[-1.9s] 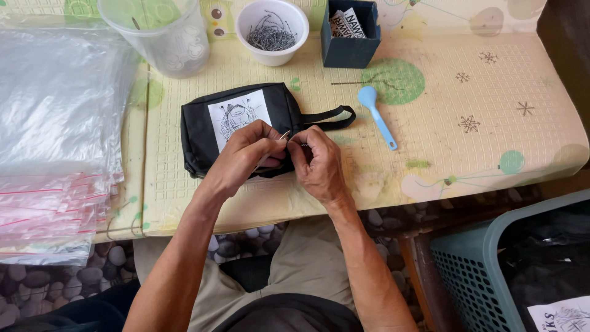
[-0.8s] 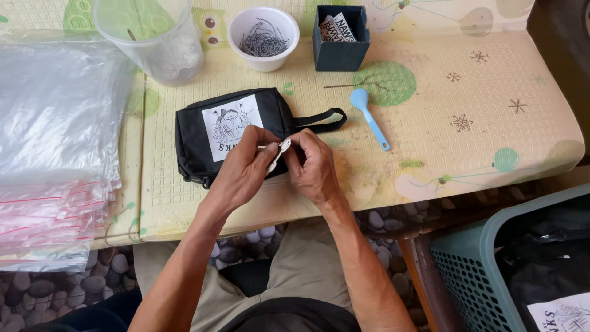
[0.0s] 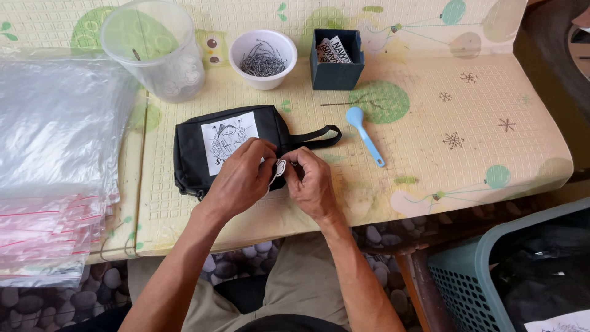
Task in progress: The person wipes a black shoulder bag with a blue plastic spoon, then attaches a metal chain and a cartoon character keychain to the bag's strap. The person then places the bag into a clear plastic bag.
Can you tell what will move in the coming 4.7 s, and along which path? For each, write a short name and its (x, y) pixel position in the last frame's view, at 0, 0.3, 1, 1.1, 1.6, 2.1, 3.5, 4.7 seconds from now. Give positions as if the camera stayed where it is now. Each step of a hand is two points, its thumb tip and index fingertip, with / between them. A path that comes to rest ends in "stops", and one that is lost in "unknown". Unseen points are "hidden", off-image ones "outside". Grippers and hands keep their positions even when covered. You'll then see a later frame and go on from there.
cartoon skull and crossbones tag: (278, 170) (278, 174) (276, 179) (277, 181) (265, 178) (265, 175) (263, 164) (262, 164)
thin metal chain: (284, 160) (278, 159) (277, 164) (277, 165) (275, 168) stops
left hand: (272, 161)/(272, 160) (271, 162)/(269, 161) (275, 163)/(271, 166) (277, 164)/(271, 166) (281, 199)/(261, 163) (262, 204)/(268, 167) (271, 170)/(273, 167) (269, 170)/(270, 166)

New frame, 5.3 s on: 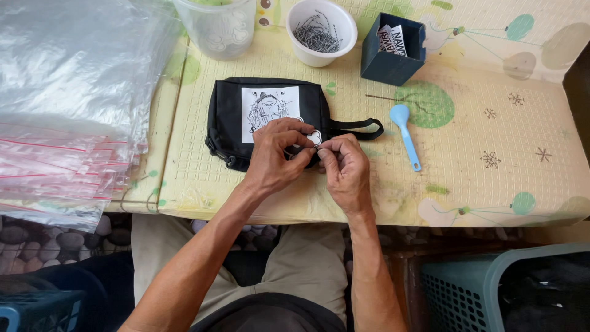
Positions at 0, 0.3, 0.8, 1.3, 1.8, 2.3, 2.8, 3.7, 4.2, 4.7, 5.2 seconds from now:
right hand: (325, 147)/(323, 148) (324, 147)/(322, 149) (320, 149)/(319, 150) (321, 149)/(320, 141) (317, 152)/(330, 149) (314, 148)/(316, 151) (313, 149)/(309, 150) (319, 149)/(321, 146) (319, 148)/(319, 148) (318, 154)/(316, 147) (320, 149)/(323, 148)

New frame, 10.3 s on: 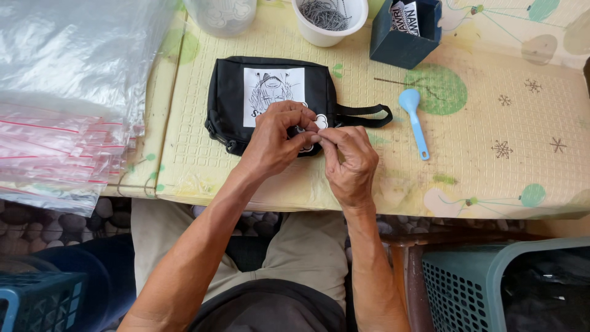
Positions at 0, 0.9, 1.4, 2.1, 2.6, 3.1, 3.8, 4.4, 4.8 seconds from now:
thin metal chain: (317, 135) (319, 134) (318, 132) (326, 135) (330, 138) (326, 143) (320, 147) (328, 139) (333, 126)
left hand: (317, 135)/(317, 133) (316, 132)/(314, 135) (315, 133)/(309, 136) (324, 146)/(325, 129) (324, 151)/(323, 129) (318, 150)/(333, 109) (321, 145)/(321, 142) (320, 149)/(316, 108) (312, 150)/(321, 122)
right hand: (321, 133)/(319, 134) (322, 133)/(321, 137) (320, 132)/(322, 133) (331, 135)/(335, 138) (339, 136)/(342, 142) (333, 144)/(337, 148) (322, 148)/(322, 149) (339, 135)/(341, 142) (336, 128)/(336, 129)

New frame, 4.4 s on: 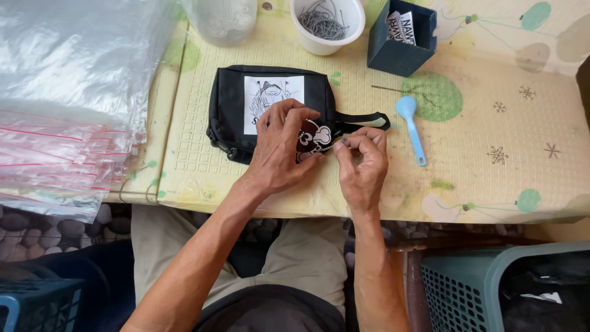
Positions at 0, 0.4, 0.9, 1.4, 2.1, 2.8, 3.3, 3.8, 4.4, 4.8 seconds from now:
black pouch with white printed label: (272, 113) (272, 113) (272, 113) (272, 113) (269, 113) (284, 131) stops
cartoon skull and crossbones tag: (310, 137) (320, 143) (315, 141) (310, 134) (308, 134) (321, 155) stops
thin metal chain: (328, 148) (332, 135) (311, 121) hidden hidden hidden hidden hidden hidden hidden
NAWRI sticker: hidden hidden hidden hidden hidden hidden hidden (407, 25) (421, 20) (428, 15)
left hand: (320, 157)/(316, 117) (312, 158)/(321, 131) (311, 156)/(309, 139) (305, 143)/(301, 108) (275, 121)/(257, 101) (279, 148)/(249, 135) stops
right hand: (338, 144)/(341, 150) (335, 137)/(336, 138) (309, 135)/(309, 135) (314, 119)/(314, 115) (297, 144)/(311, 126) (308, 163)/(330, 151) (357, 15)/(355, 12) (408, 30)/(419, 15) (430, 12)/(429, 5) (445, 7)/outside

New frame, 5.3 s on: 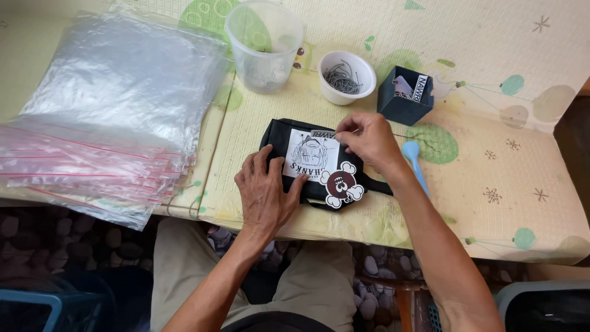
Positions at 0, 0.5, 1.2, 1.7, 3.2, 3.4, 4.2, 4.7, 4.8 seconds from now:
NAWRI sticker: (324, 135) (305, 154) (305, 168) (304, 154) stops
left hand: (305, 176)/(282, 162) (306, 176)/(280, 160) (305, 175)/(284, 162) (304, 174)/(282, 161) (237, 125)/(216, 117) (211, 121)/(207, 113) (173, 113)/(174, 108) (171, 107)/(173, 113) (167, 106)/(172, 113)
right hand: (338, 136)/(337, 130) (316, 146)/(310, 148) (310, 161)/(309, 158) (318, 151)/(319, 155) (314, 216)/(355, 152) (315, 215)/(356, 152) (317, 218)/(352, 159) stops

